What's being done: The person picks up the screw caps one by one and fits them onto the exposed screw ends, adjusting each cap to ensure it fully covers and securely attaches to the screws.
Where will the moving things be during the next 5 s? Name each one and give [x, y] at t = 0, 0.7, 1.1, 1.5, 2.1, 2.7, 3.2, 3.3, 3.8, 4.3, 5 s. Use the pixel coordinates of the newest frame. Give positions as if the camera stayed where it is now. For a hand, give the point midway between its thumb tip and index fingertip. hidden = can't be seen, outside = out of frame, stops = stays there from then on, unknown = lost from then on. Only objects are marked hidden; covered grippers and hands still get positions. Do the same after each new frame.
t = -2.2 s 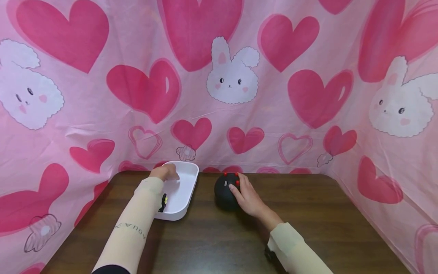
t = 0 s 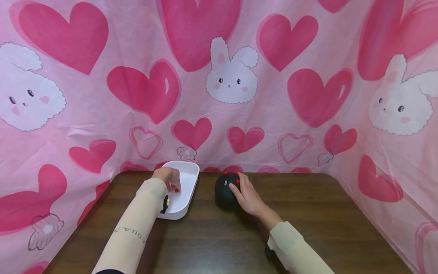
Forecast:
small red screw cap: [177, 190] [179, 193] [182, 195] [186, 197] [189, 186] [191, 177] [198, 169] [199, 168] [205, 168] [215, 172] [224, 178]
left hand: [177, 191] [179, 194] [183, 197] [187, 199] [189, 186] [190, 177] [198, 169] [199, 168] [205, 169] [214, 173] [224, 178]

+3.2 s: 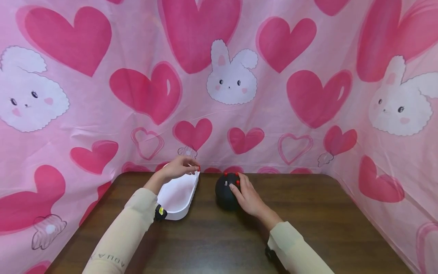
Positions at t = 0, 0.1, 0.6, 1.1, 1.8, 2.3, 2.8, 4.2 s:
small red screw cap: [198, 169] [200, 168] [205, 168] [215, 172] [224, 178] [226, 182] stops
left hand: [198, 170] [199, 169] [206, 169] [214, 173] [224, 178] [226, 181] [227, 183] [220, 187]

